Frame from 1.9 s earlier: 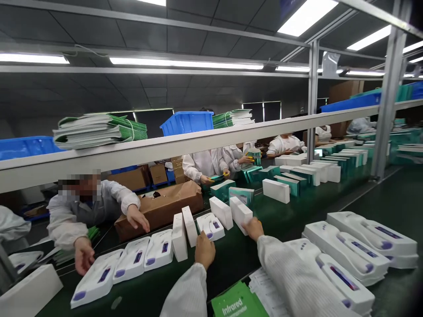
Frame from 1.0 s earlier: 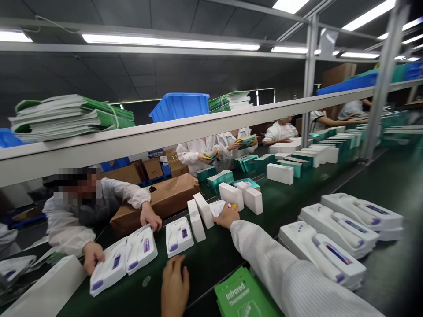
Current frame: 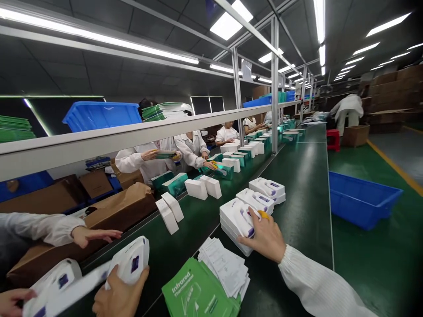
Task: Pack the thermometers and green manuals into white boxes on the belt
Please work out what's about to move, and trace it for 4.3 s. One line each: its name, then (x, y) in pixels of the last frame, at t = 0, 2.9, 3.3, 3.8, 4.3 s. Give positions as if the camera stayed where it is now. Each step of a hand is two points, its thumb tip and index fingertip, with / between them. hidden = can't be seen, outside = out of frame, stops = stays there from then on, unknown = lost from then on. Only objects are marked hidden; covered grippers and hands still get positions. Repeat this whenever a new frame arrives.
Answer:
thermometer in white tray: (241, 216) (202, 307) stops
thermometer in white tray: (129, 262) outside outside outside outside
right hand: (239, 237)/(250, 208) outside/(192, 312) outside outside (229, 273)/(224, 260)

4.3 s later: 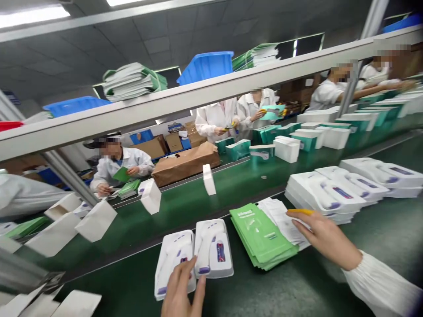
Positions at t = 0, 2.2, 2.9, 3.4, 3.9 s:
thermometer in white tray: (175, 262) (175, 262) (159, 290) outside outside
green thermometer manual: (260, 232) outside outside outside hidden
white paper leaflet: (284, 218) outside outside hidden hidden
right hand: (292, 221)/(285, 213) outside outside/(216, 312) (218, 294)/outside (218, 308)/(219, 311)

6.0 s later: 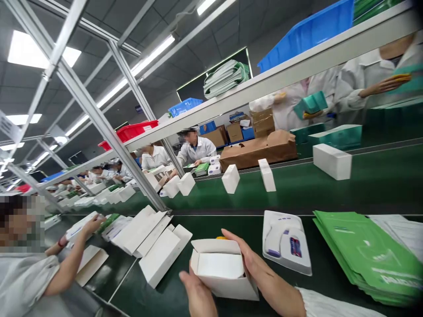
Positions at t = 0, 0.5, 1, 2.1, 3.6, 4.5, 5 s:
thermometer in white tray: (286, 240) (286, 240) (286, 240) (286, 240) (286, 240) (279, 268) (274, 285)
white flap-top box: (221, 269) (222, 283) (218, 278) (230, 237) (292, 173) stops
green thermometer manual: (370, 255) (370, 255) (370, 255) (370, 255) (335, 234) hidden hidden
white paper leaflet: (402, 234) (402, 234) (402, 234) (402, 234) outside hidden hidden
left hand: (185, 269)/(192, 253) (209, 281)/(219, 273) (216, 284)/(218, 269) (208, 229)/(200, 223) (313, 220)/(311, 223) unknown
right hand: (243, 251)/(227, 233) (237, 297)/(223, 273) (233, 281)/(218, 262) (215, 276)/(214, 255) outside unknown

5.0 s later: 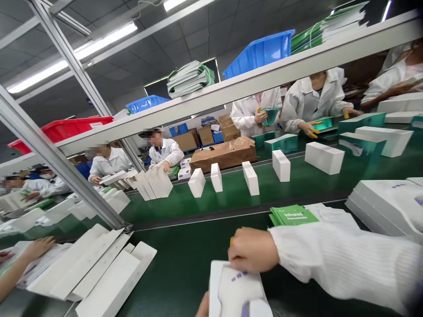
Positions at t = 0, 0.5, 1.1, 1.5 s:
thermometer in white tray: (238, 293) (257, 310) (225, 255) (228, 287)
white flap-top box: (116, 282) (116, 282) (173, 304) hidden
right hand: (237, 258)/(239, 266) (238, 272)/(239, 302) (236, 230)/(235, 238) (230, 249)/(233, 255)

